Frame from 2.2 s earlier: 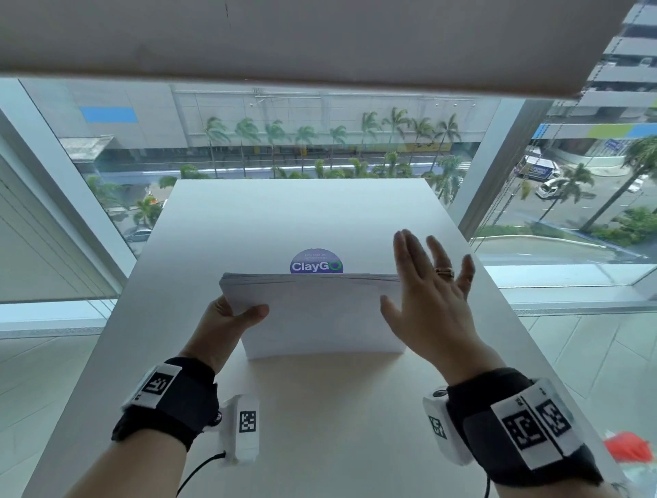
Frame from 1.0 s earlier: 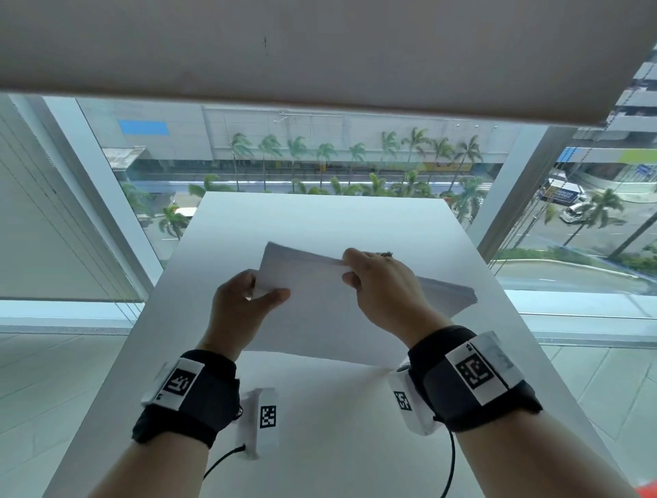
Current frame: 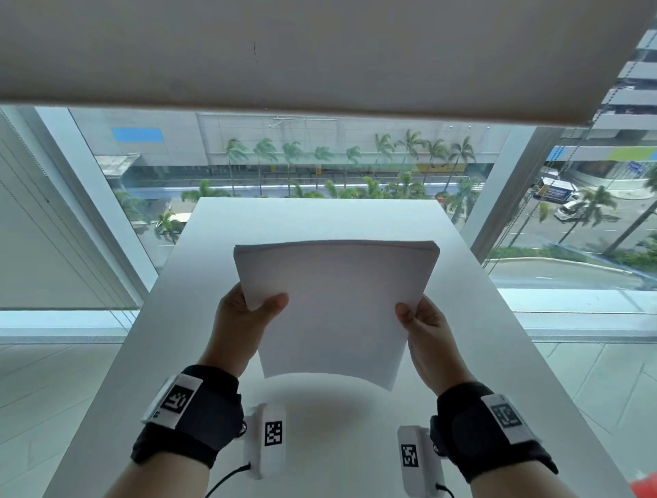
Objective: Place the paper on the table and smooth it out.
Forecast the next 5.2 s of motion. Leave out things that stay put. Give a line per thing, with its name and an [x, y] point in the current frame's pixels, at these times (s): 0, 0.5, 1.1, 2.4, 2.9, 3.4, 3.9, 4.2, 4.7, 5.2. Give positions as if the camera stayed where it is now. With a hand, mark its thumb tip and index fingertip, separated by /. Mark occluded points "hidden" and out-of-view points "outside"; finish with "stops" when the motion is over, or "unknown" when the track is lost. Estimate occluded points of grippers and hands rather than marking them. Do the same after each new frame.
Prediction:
stack of white paper: [334, 311] [329, 319] [326, 318] [332, 305] [319, 316] [339, 315] [344, 317] [343, 313] [343, 299] [339, 314]
left hand: [286, 298]/[281, 288] [284, 289]/[274, 276] [285, 311]/[285, 289] [274, 283]/[281, 278] [267, 284]/[274, 274] [284, 280]/[286, 268] [258, 255]/[272, 266] [259, 247]/[278, 261] [288, 280]/[288, 276] [295, 293]/[284, 278]
right hand: [392, 299]/[384, 291] [388, 294]/[386, 281] [398, 287]/[400, 237] [265, 283]/[242, 216] [348, 272]/[340, 241] [402, 274]/[414, 269] [424, 261]/[420, 281] [410, 264]/[403, 265] [391, 281]/[395, 279] [395, 287]/[404, 265]

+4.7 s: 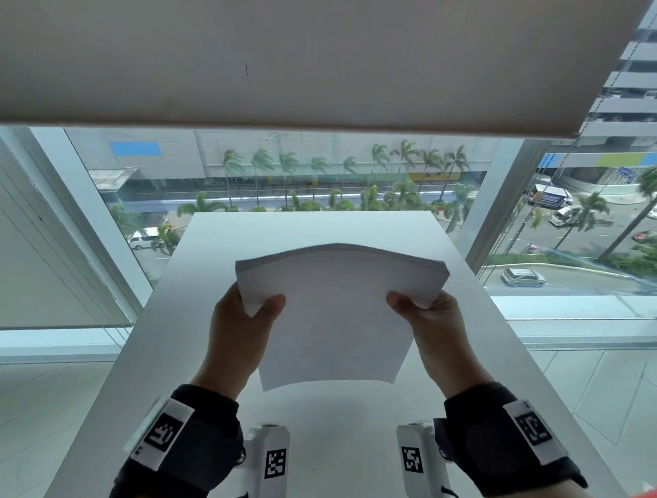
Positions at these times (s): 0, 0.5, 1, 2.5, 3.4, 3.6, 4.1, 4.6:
stack of white paper: [336, 316] [332, 332] [326, 334] [332, 285] [331, 318] [333, 322] [328, 327] [335, 327]
left hand: [280, 298]/[279, 294] [287, 311]/[276, 297] [282, 325]/[285, 309] [263, 300]/[264, 284] [253, 277]/[253, 302] [242, 281]/[253, 292] [271, 334]/[268, 322] [269, 332]/[271, 322]
right hand: [384, 297]/[387, 295] [387, 303]/[396, 281] [320, 286]/[319, 255] [413, 283]/[402, 271] [411, 302]/[421, 259] [413, 307]/[403, 276] [408, 311]/[411, 306] [279, 316]/[274, 308]

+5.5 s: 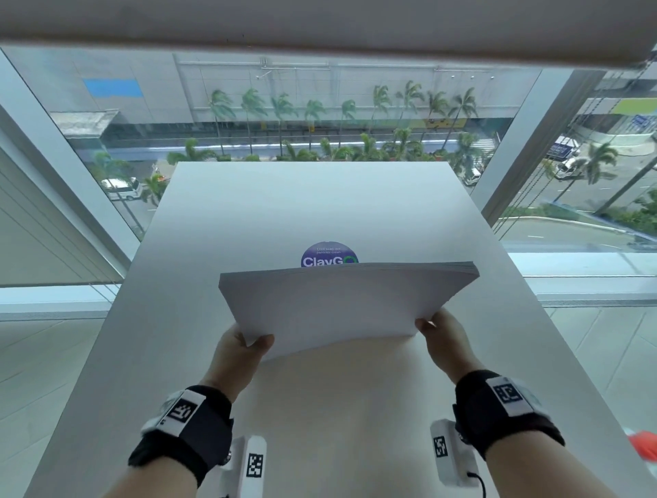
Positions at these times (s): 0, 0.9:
stack of white paper: [344, 305] [326, 281]
left hand: [269, 337]/[274, 326] [270, 304]/[256, 287]
right hand: [421, 323]/[412, 311] [400, 298]/[393, 289]

